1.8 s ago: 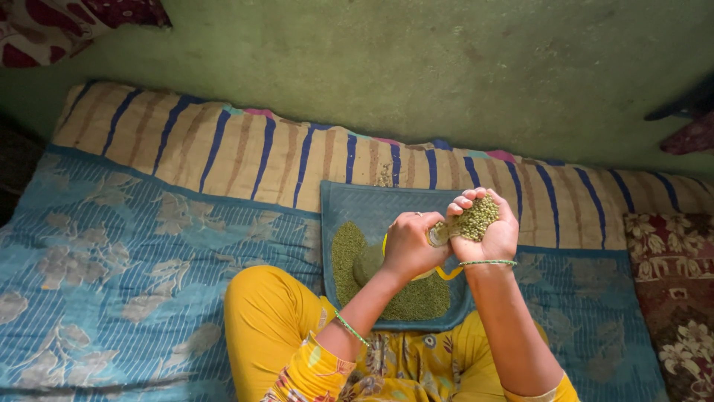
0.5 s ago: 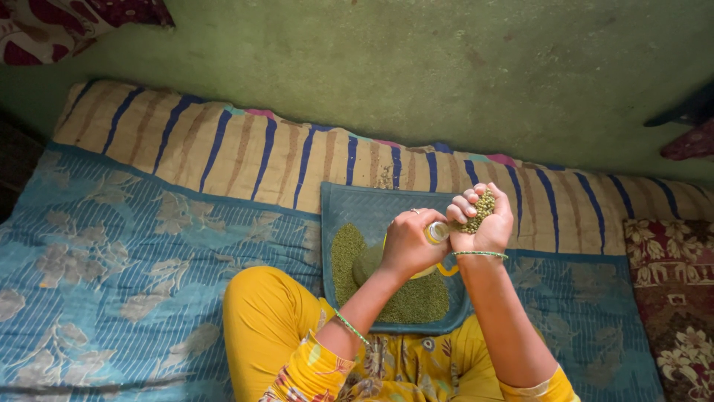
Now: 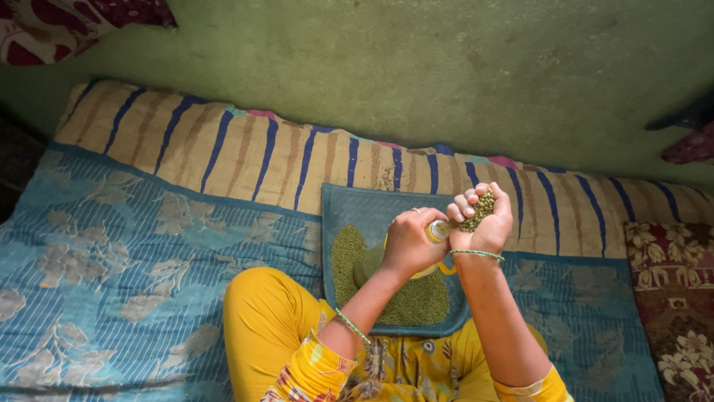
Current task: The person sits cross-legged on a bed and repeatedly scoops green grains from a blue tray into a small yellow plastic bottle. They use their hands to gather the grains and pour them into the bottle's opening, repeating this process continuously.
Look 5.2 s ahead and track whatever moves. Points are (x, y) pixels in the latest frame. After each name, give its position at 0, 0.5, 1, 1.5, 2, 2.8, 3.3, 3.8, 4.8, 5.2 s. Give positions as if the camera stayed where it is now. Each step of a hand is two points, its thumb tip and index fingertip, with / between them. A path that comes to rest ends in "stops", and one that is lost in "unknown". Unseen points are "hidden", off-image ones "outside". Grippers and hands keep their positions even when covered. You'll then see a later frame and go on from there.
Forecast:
handful of green grains: (477, 212) (477, 211) (476, 210) (477, 209) (478, 219) (454, 245) (443, 257) (479, 219) (479, 213) (483, 212)
left hand: (450, 233)/(446, 221) (449, 233)/(445, 221) (447, 228)/(445, 223) (451, 231)/(445, 225) (450, 229)/(439, 224) (438, 230)/(424, 221) (433, 239)/(421, 222) (440, 236)/(432, 221) stops
right hand: (494, 183)/(485, 193) (494, 183)/(483, 193) (494, 182)/(482, 193) (497, 180)/(483, 190) (490, 186)/(492, 195) (423, 269)/(415, 262) (451, 241)/(447, 234) (489, 192)/(489, 187) (495, 187)/(490, 188) (498, 185)/(493, 187)

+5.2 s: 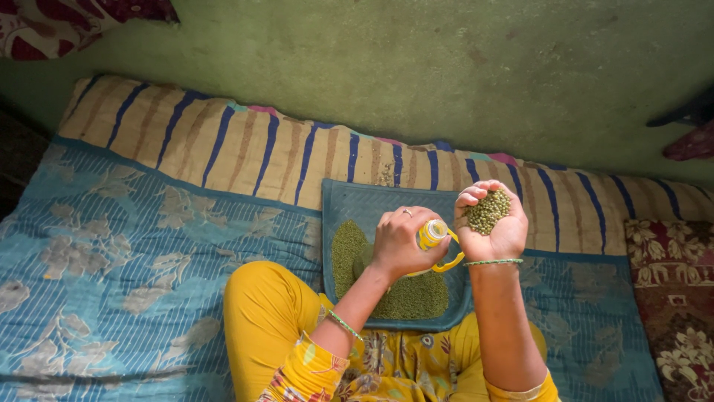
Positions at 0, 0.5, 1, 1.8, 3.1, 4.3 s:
handful of green grains: (488, 212) (482, 213) (477, 215) (475, 214) (474, 216) (464, 214)
right hand: (503, 185)/(499, 187) (498, 188)/(493, 192) (494, 189)/(487, 194) (494, 187)/(485, 196) (492, 189)/(482, 201) (482, 186)/(467, 202)

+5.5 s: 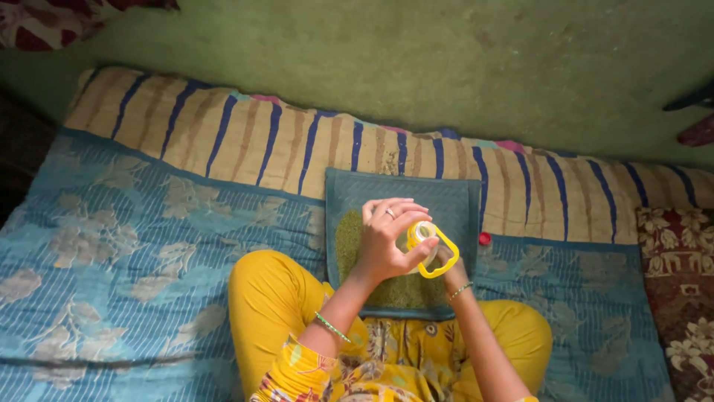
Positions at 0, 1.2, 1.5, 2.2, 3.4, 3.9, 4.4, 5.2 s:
handful of green grains: hidden (474, 236) (486, 218) (471, 218) (465, 215) (459, 215) hidden hidden
left hand: (436, 241)/(426, 221) (447, 245)/(435, 233) (448, 241)/(439, 233) (447, 230)/(435, 230) (447, 233)/(438, 235) (447, 233)/(441, 234) (440, 228)/(434, 235) (445, 233)/(435, 233)
right hand: (436, 247)/(430, 243) (489, 217)/(485, 217) (498, 190)/(499, 192) (486, 191)/(479, 192) (484, 186)/(470, 186) (480, 183)/(463, 189) (463, 190)/(452, 204) (440, 241)/(437, 243)

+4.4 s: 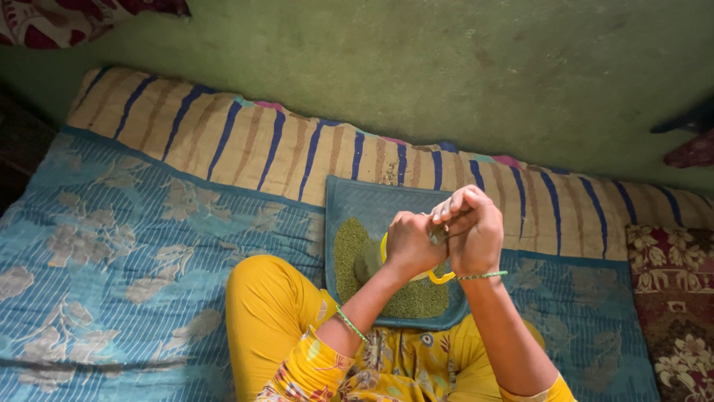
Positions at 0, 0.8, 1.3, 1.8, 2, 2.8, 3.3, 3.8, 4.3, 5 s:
handful of green grains: hidden hidden hidden (470, 253) (489, 232) (467, 220) (461, 219) (453, 219) hidden hidden
right hand: (472, 193)/(461, 206) (440, 248)/(436, 251) (418, 265)/(408, 253) (483, 239)/(483, 233) (503, 213)/(506, 209) (483, 195)/(476, 196) (477, 191)/(469, 196) (473, 191)/(462, 198) (466, 194)/(454, 207) (444, 243)/(438, 245)

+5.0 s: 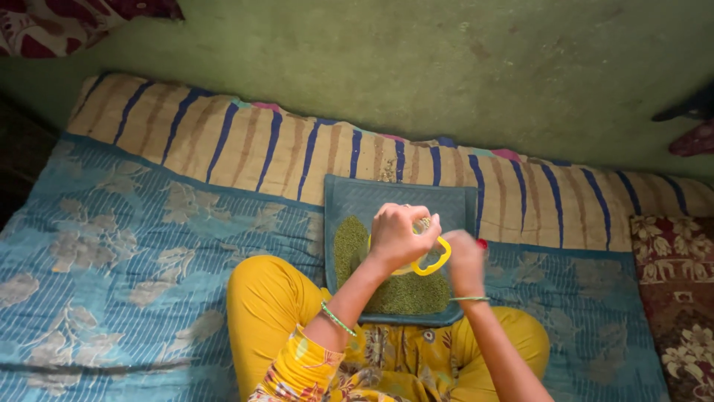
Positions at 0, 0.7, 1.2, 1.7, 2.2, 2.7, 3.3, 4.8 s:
clear plastic bottle with yellow handle: (406, 248) (402, 231) (402, 257) stops
handful of green grains: hidden hidden hidden hidden (478, 229) (469, 217) (461, 218) (451, 215)
left hand: (437, 220)/(428, 226) (431, 190)/(419, 196) (433, 225)/(425, 228) (441, 231)/(431, 237) (445, 232)/(429, 234) (450, 240)/(441, 230) (446, 239)/(441, 229) (441, 234)/(437, 222)
right hand: (443, 237)/(437, 240) (369, 313)/(358, 296) (447, 258)/(441, 252) (429, 247)/(419, 232) (488, 206)/(486, 202) (478, 189)/(473, 189) (473, 186)/(466, 192) (469, 183)/(458, 196)

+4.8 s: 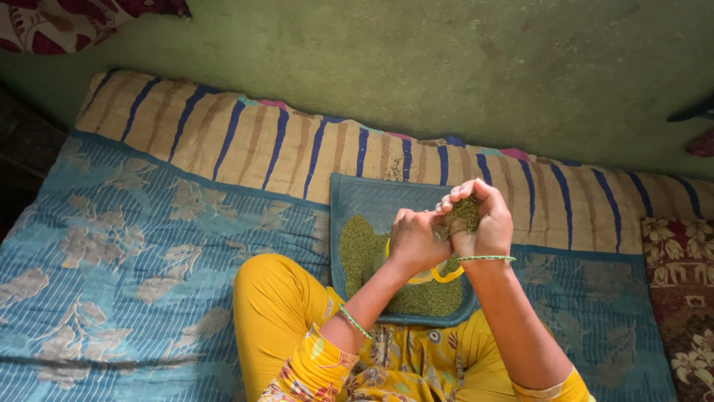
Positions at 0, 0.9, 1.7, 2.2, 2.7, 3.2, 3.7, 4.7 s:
clear plastic bottle with yellow handle: (416, 260) (418, 260) (418, 261) (401, 253) (410, 254) (411, 252) (409, 255) (409, 258)
handful of green grains: (463, 216) hidden hidden hidden hidden (466, 233) (481, 213) (462, 207)
left hand: (452, 234)/(449, 222) (450, 226)/(446, 223) (459, 251)/(447, 232) (429, 218)/(421, 223) (439, 223)/(428, 227) (456, 230)/(427, 231) (441, 216)/(431, 226) (450, 226)/(440, 230)
right hand: (482, 182)/(470, 196) (479, 184)/(471, 197) (446, 235)/(439, 235) (450, 276)/(444, 274) (433, 251)/(423, 239) (475, 213)/(472, 208) (490, 188)/(487, 181) (475, 178)/(466, 180)

